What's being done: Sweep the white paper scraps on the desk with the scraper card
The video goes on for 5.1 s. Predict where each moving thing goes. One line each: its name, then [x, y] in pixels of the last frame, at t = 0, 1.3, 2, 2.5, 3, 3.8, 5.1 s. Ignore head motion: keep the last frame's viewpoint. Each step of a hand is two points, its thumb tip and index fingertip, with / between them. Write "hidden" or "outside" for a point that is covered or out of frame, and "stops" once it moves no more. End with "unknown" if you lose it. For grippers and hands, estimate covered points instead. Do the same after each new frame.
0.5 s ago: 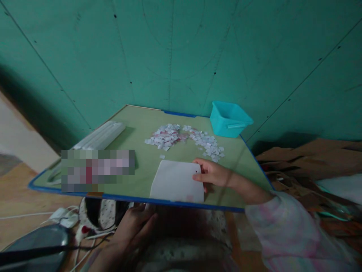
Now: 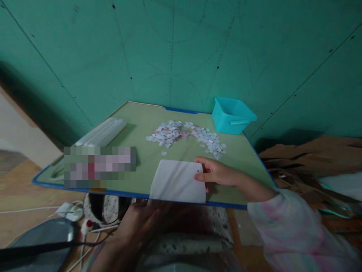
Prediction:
white scraper card: [179, 181] hidden [199, 138] [194, 148] [194, 151] [190, 157] [183, 157]

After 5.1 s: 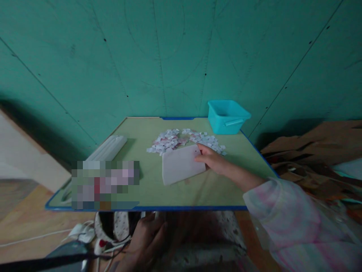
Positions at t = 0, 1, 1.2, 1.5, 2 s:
white scraper card: [183, 164] [181, 178] [181, 172] [182, 179] [185, 178]
left hand: [166, 222]/[167, 229] [165, 221]/[165, 233] [165, 220]/[162, 235] [164, 221]/[168, 227] [162, 220]/[160, 237]
right hand: [195, 160]/[192, 153] [194, 171]/[191, 164] [192, 168]/[190, 161] [195, 177]/[194, 167] [199, 171]/[200, 171]

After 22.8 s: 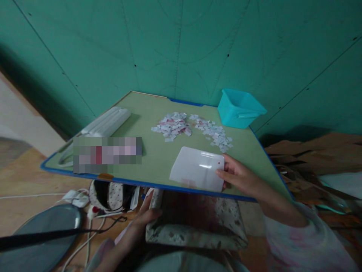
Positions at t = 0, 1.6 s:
white scraper card: [198, 169] [233, 160]
right hand: [214, 171]/[214, 168] [247, 165]/[247, 162]

